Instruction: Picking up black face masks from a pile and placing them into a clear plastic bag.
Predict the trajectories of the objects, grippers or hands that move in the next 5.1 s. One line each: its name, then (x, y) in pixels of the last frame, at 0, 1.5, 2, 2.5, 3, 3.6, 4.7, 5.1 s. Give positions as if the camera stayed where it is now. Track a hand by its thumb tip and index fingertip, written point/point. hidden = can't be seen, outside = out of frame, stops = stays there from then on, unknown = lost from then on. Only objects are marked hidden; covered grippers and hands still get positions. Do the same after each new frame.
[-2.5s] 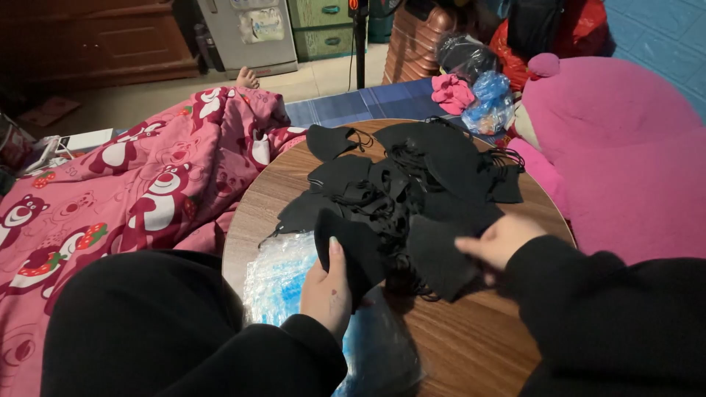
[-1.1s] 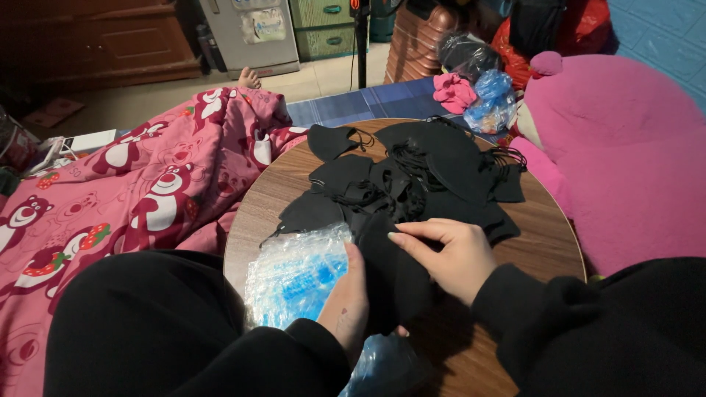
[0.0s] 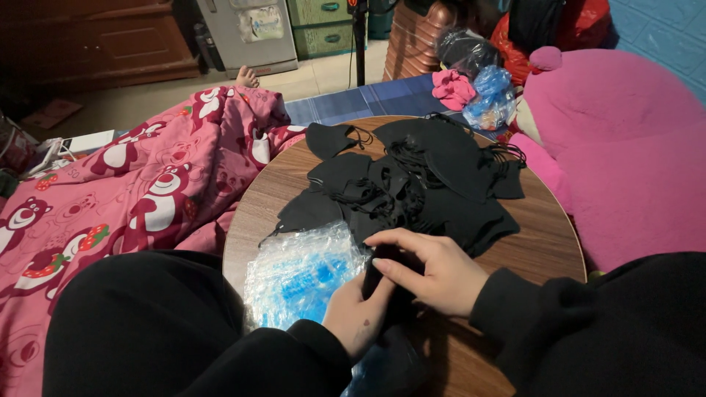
stack of black face masks: (388, 285) (360, 257) (357, 257) (364, 259) (364, 261) (363, 260) (379, 277) (381, 277)
black face mask: (469, 224) (468, 198) (441, 231) (441, 230) (439, 233) (439, 197) (391, 272) (392, 273)
left hand: (390, 272)/(400, 290) (338, 244)/(366, 261) (336, 245)/(362, 264) (342, 248)/(365, 262) (344, 247)/(367, 262) (342, 248)/(362, 260) (380, 255)/(399, 273) (377, 258)/(397, 276)
right hand: (385, 268)/(371, 245) (507, 171)/(502, 164) (469, 230)/(471, 219) (446, 237)/(457, 205) (448, 235)/(456, 212) (452, 191)/(463, 186) (398, 249)/(387, 232) (397, 249)/(389, 234)

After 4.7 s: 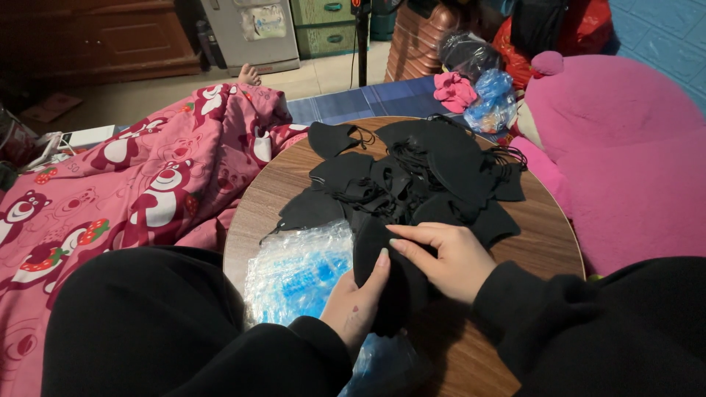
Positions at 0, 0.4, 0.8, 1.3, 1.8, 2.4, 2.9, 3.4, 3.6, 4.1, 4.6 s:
stack of black face masks: (382, 276) (384, 276) (391, 279) (390, 273) (353, 255) (356, 257) (367, 254) (367, 254) (369, 254) (372, 267) (380, 274)
black face mask: (443, 221) (443, 221) (443, 221) (443, 221) (443, 221) (438, 235) (436, 237) (438, 237) (448, 201) (400, 254) (396, 267)
left hand: (382, 254)/(401, 272) (379, 256)/(399, 275) (392, 273)/(396, 287) (384, 265)/(394, 288) (328, 242)/(352, 262) (333, 240)/(363, 256) (366, 276)/(364, 252) (365, 283)/(362, 252) (371, 260)/(375, 260) (375, 235)/(394, 251) (386, 248)/(405, 279)
right hand: (400, 248)/(390, 231) (400, 247)/(391, 233) (386, 268)/(367, 230) (394, 266)/(382, 219) (428, 241)/(428, 217) (442, 245)/(454, 212) (443, 245)/(455, 221) (445, 234)/(455, 215) (476, 184)/(487, 175) (405, 239)/(399, 222) (403, 243)/(392, 230)

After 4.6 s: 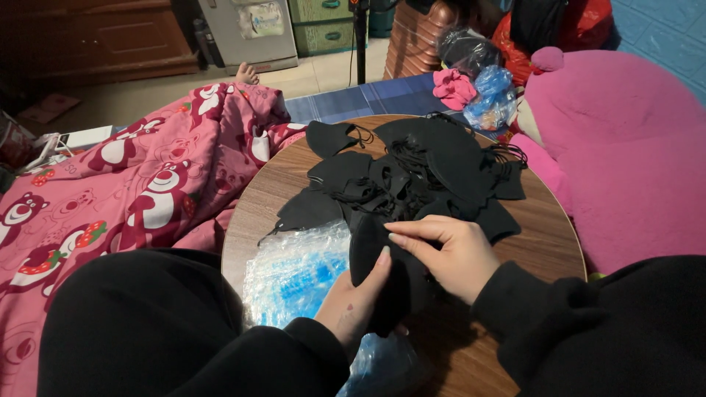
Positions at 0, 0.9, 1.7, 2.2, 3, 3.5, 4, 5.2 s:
stack of black face masks: (377, 273) (390, 282) (360, 249) (370, 253) (370, 264) (374, 271) (383, 277) (390, 284)
black face mask: hidden (442, 229) (442, 229) (435, 241) (427, 213) (399, 260) (394, 272) hidden
left hand: (383, 248)/(403, 279) (394, 278)/(398, 293) (339, 239)/(357, 256) (362, 243)/(380, 271) (356, 244)/(377, 271) (370, 240)/(399, 266) (384, 253)/(404, 279) (395, 273)/(401, 287)
right hand: (401, 242)/(389, 230) (382, 265)/(366, 243) (419, 251)/(415, 239) (436, 248)/(447, 209) (455, 188)/(459, 178) (403, 236)/(397, 213) (396, 246)/(387, 227) (383, 258)/(364, 244)

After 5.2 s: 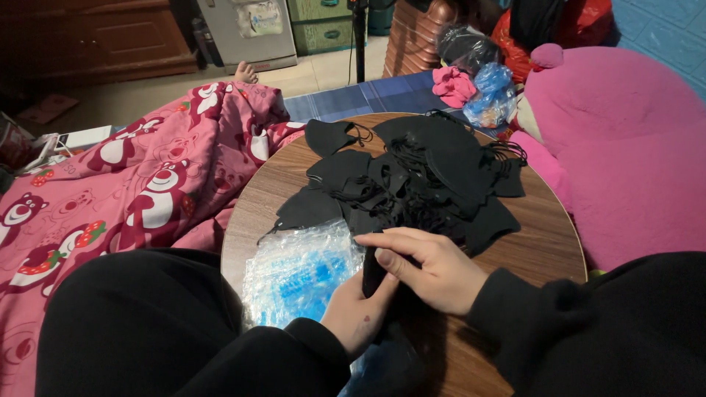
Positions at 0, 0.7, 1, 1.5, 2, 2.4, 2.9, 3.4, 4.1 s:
stack of black face masks: (388, 282) (361, 250) (353, 250) (358, 254) (358, 256) (365, 260) (375, 264) (383, 264) (377, 258)
black face mask: (458, 161) (458, 161) (458, 161) (458, 173) (448, 197) (445, 198) (442, 199) (440, 208) (458, 194)
left hand: (393, 272)/(400, 285) (344, 238)/(365, 261) (337, 237)/(359, 259) (344, 240)/(366, 263) (344, 243)/(364, 263) (358, 248)/(372, 270) (377, 260)/(383, 284) (387, 267)/(391, 281) (362, 242)/(385, 257)
right hand: (381, 257)/(361, 243) (412, 250)/(403, 233) (443, 215)/(459, 201) (446, 218)/(469, 196) (445, 225)/(450, 206) (445, 210)/(462, 179) (434, 220)/(460, 165) (442, 214)/(451, 180) (506, 152)/(509, 149)

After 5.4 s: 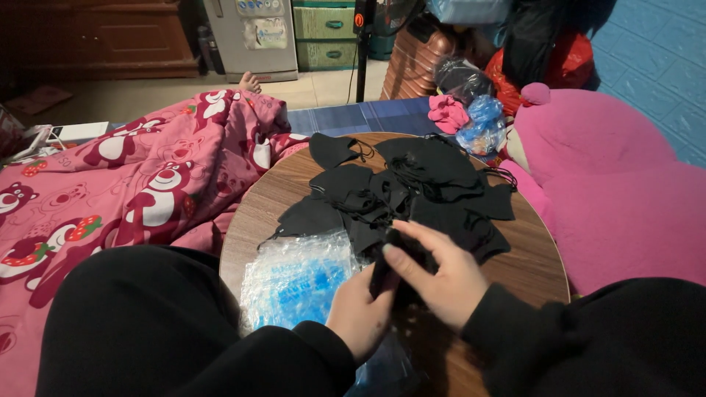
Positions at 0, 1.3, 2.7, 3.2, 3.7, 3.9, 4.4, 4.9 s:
stack of black face masks: (397, 270) (401, 270) (387, 267) (389, 269) (371, 273) (379, 278) (394, 282) (396, 279)
black face mask: (450, 223) (450, 223) (439, 232) (436, 249) (432, 244) (410, 269) (405, 279) hidden
left hand: (392, 279)/(400, 285) (397, 285)/(399, 291) (387, 260)/(393, 296) (392, 268)/(390, 302) (366, 243)/(400, 262) (372, 239)/(410, 265) (397, 253)/(415, 267) (396, 266)/(408, 290)
right hand: (392, 258)/(396, 227) (390, 266)/(384, 240) (434, 240)/(441, 208) (432, 248)/(435, 223) (452, 218)/(450, 204) (418, 240)/(416, 228) (408, 249)/(406, 236) (407, 246)/(406, 215)

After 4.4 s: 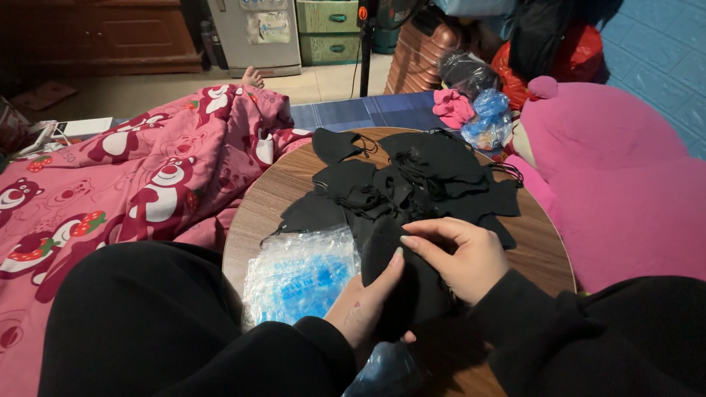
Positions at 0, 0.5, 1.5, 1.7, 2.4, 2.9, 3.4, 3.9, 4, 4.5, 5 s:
stack of black face masks: (397, 278) (399, 276) (370, 252) (372, 255) (376, 253) (359, 261) (337, 249) (357, 257) (362, 259) (367, 267) (367, 269)
bundle of black face masks: (445, 161) (445, 161) (445, 161) (445, 161) (446, 148) (446, 134) (451, 264) stops
black face mask: hidden hidden hidden hidden hidden hidden hidden (441, 236) (441, 236) (444, 241) (461, 206)
left hand: (400, 249)/(419, 263) (399, 263)/(411, 286) (359, 240)/(373, 262) (361, 246)/(373, 263) (370, 246)/(382, 267) (354, 243)/(369, 263) (332, 237)/(353, 257) (342, 239)/(367, 258) (348, 241)/(371, 267) (356, 246)/(379, 271) (351, 243)/(377, 259)
right hand: (411, 245)/(409, 232) (410, 242)/(409, 210) (427, 223)/(425, 214) (455, 182)/(473, 173) (473, 165)/(493, 164) (474, 164)/(487, 157) (462, 212)/(479, 188) (440, 254)/(468, 221) (442, 254)/(470, 218) (443, 257)/(468, 235) (494, 194)/(492, 189)

